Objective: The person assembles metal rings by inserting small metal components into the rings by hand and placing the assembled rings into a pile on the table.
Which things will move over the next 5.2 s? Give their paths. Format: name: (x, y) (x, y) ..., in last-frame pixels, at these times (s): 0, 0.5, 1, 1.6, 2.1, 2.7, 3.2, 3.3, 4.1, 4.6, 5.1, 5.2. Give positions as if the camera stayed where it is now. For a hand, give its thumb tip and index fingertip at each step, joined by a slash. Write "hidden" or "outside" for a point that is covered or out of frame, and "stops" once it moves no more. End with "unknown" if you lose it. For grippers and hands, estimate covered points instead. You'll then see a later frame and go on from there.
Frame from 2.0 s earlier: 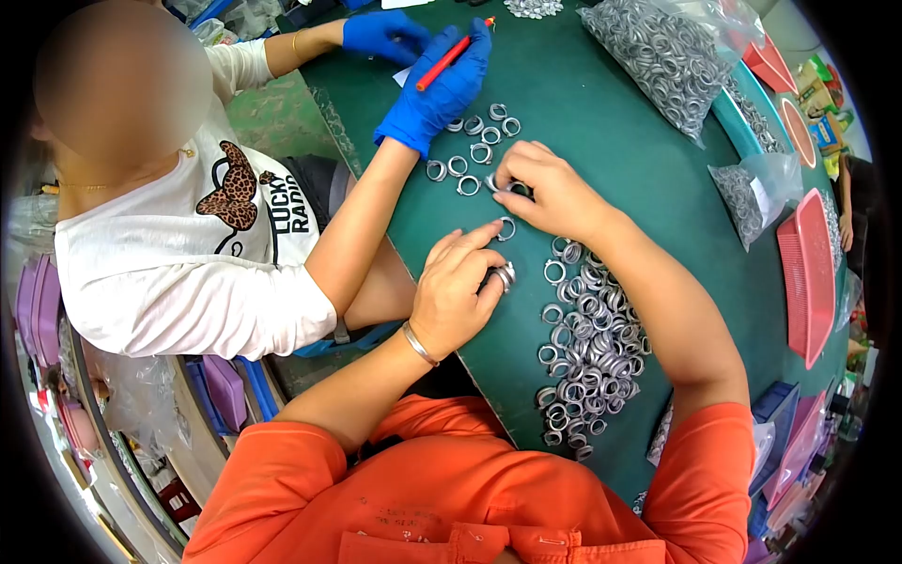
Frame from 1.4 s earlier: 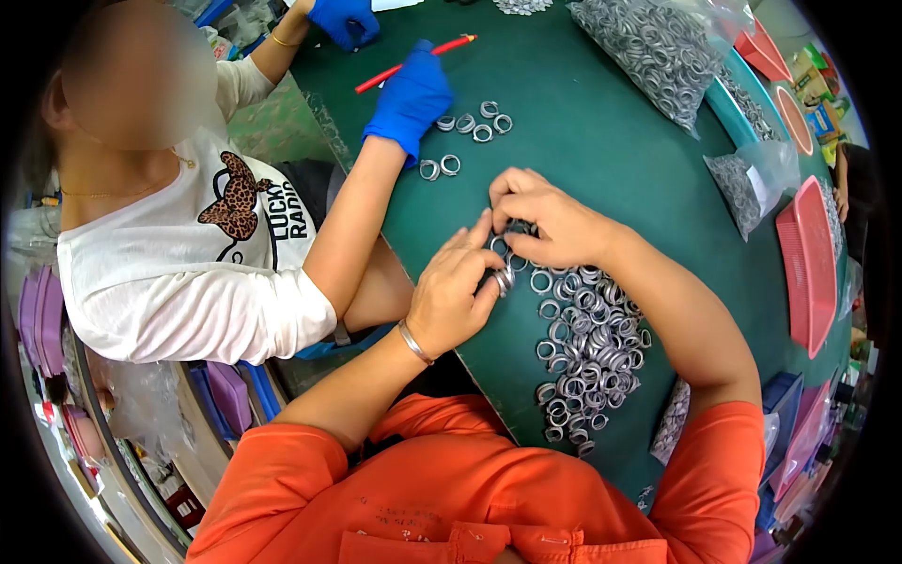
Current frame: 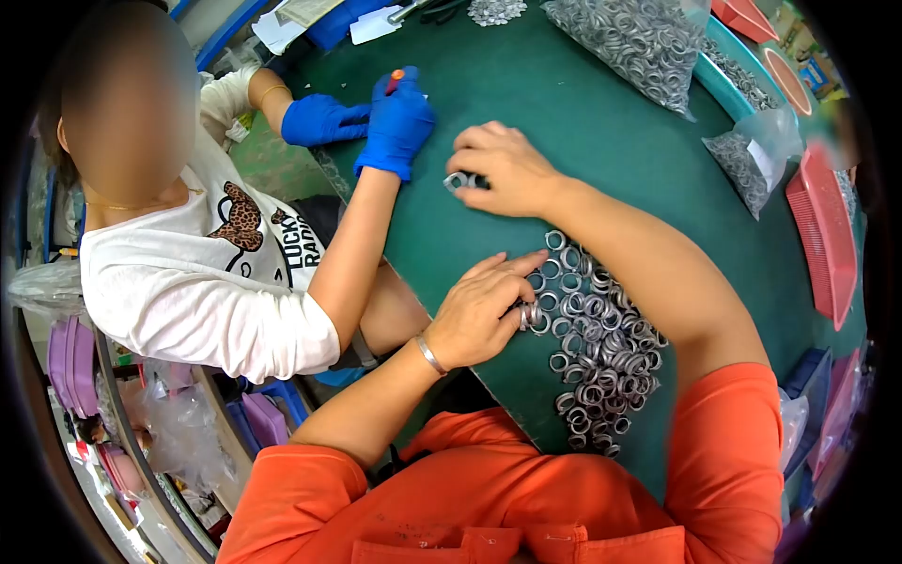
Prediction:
silver metal ring: (531, 316) (515, 295) (501, 286) (500, 282) (500, 278) (501, 274) (498, 281) (499, 280) (499, 283) (493, 276) (497, 268) (492, 266)
silver metal ring: (523, 319) (505, 303) (491, 294) (492, 290) (492, 286) (491, 282) (490, 288) (490, 287) (491, 291) (485, 283) (487, 273) (483, 271)
bunch of silver metal rings: (467, 180) (621, 155) (621, 155) (621, 155) (621, 155) (621, 155) (621, 155) (621, 155) (611, 147) (618, 153) (637, 158) (637, 158)
left hand: (524, 308)/(525, 298) (511, 293)/(504, 283) (502, 289)/(491, 273) (503, 283)/(493, 268) (501, 278)/(491, 263) (502, 274)/(491, 258) (500, 277)/(489, 266) (500, 277)/(489, 266) (498, 283)/(490, 269) (491, 274)/(481, 265) (485, 265)/(484, 256) (484, 264)/(483, 252)
right hand: (464, 191)/(457, 173) (650, 164)/(650, 154) (647, 178)/(640, 170) (658, 158)/(656, 148) (649, 146)/(647, 138) (652, 145)/(641, 133) (664, 142)/(642, 125) (667, 155)/(650, 142) (610, 157)/(610, 140) (616, 154)/(625, 148) (786, 175)/(773, 158) (775, 311)/(764, 294)

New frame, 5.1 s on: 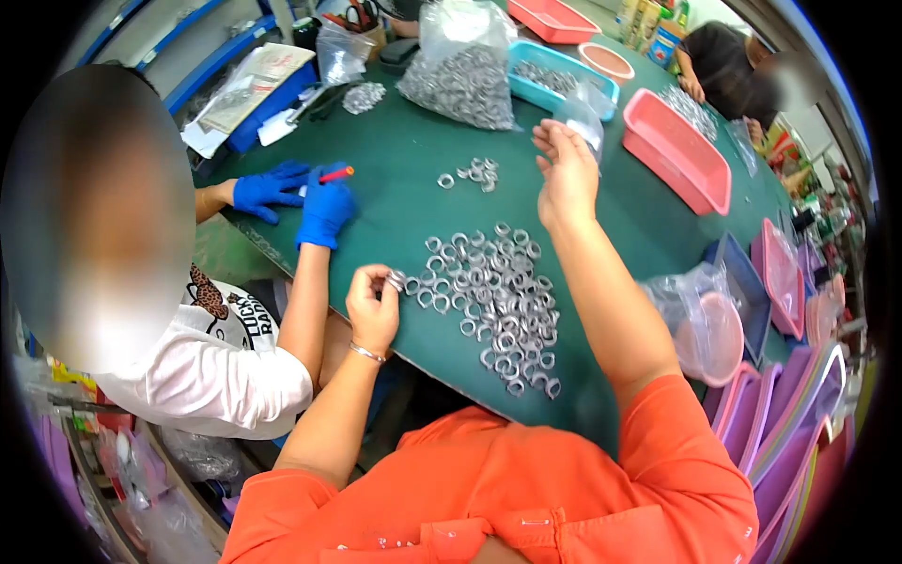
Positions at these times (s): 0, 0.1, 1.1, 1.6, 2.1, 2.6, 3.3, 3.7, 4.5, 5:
silver metal ring: (399, 278) (395, 277) (395, 276) (403, 300) (448, 300) (471, 323) (468, 325) (467, 329) (465, 328) (476, 336)
silver metal ring: (393, 283) (390, 282) (390, 279) (398, 306) (441, 307) (445, 335) (453, 348) (452, 352) (448, 345) (459, 357)
small stack of silver rings: hidden hidden (675, 388) (539, 186) (524, 198) stops
left hand: (391, 279)/(387, 271) (389, 277)/(386, 268) (394, 275)/(386, 267) (397, 298)/(393, 287) (440, 304)/(425, 289) (449, 326)/(446, 317) (463, 339)/(460, 334) (464, 344)/(465, 336) (461, 338)/(456, 326) (468, 347)/(462, 336)
right hand: (556, 125)/(544, 121) (562, 196)/(548, 192) (668, 389)/(675, 393) (532, 196)/(543, 187) (485, 269)/(485, 259) (471, 337)/(474, 304) (472, 335)/(472, 310) (476, 341)/(476, 323) (474, 337)/(467, 322) (481, 352)/(478, 319)

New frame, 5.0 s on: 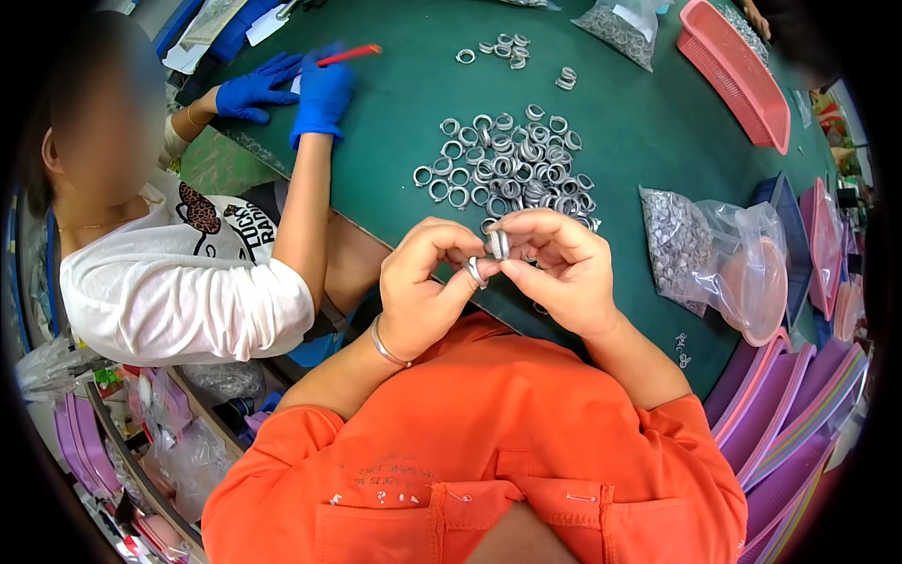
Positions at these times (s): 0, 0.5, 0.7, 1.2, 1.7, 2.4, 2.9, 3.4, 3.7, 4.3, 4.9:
silver metal ring: (499, 245) (498, 248) (499, 249) (530, 276) (536, 274) (545, 270) (551, 275) (561, 267) (559, 265) (555, 261) (546, 262)
silver metal ring: (476, 272) (473, 275) (471, 278) (472, 268) (493, 252) (496, 254) (502, 258) (505, 256) (505, 256) (506, 256) (501, 246)
left hand: (488, 259)/(481, 244) (493, 266)/(489, 255) (488, 272)/(484, 257) (471, 262)/(459, 254) (482, 261)/(474, 240) (485, 277)/(478, 265) (481, 273)/(478, 249) stops
right hand: (505, 268)/(502, 223) (523, 245)/(516, 211) (503, 265)/(493, 230) (477, 285)/(488, 249) (492, 264)/(497, 253) (496, 270)/(491, 236) (495, 279)/(502, 240) (507, 264)/(513, 242) (510, 262)/(511, 241) (511, 255)/(505, 237) (500, 250)/(503, 232)

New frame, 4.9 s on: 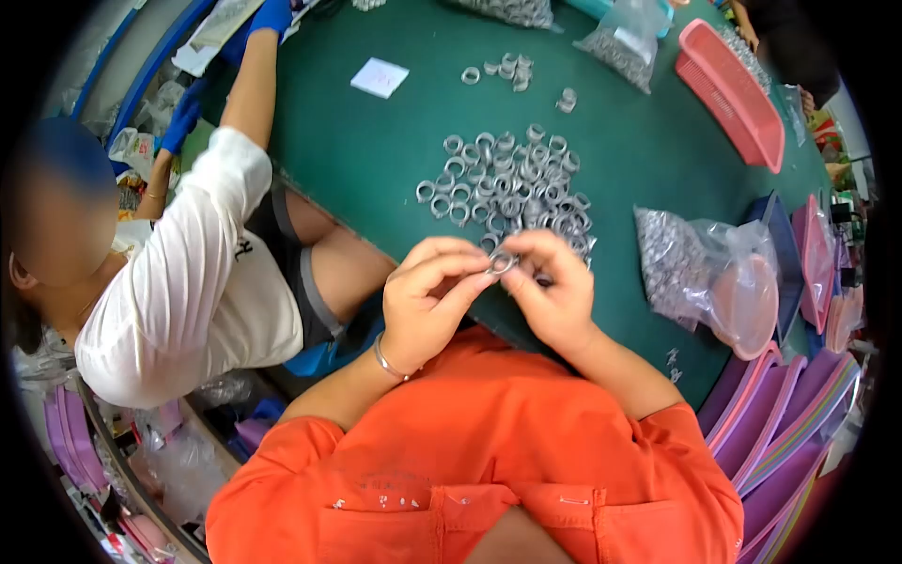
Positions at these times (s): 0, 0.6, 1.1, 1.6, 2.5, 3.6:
silver metal ring: (543, 279) hidden hidden (516, 278) (511, 294) (504, 269)
left hand: (476, 278)/(482, 266) (466, 236)/(469, 227) (470, 229)/(485, 220) (497, 285)/(503, 255) (501, 289)/(506, 275) (496, 265)/(500, 256)
right hand: (499, 267)/(503, 249) outside (480, 239)/(454, 174) (516, 292)/(522, 272) (515, 313)/(533, 276) (507, 288)/(511, 277)

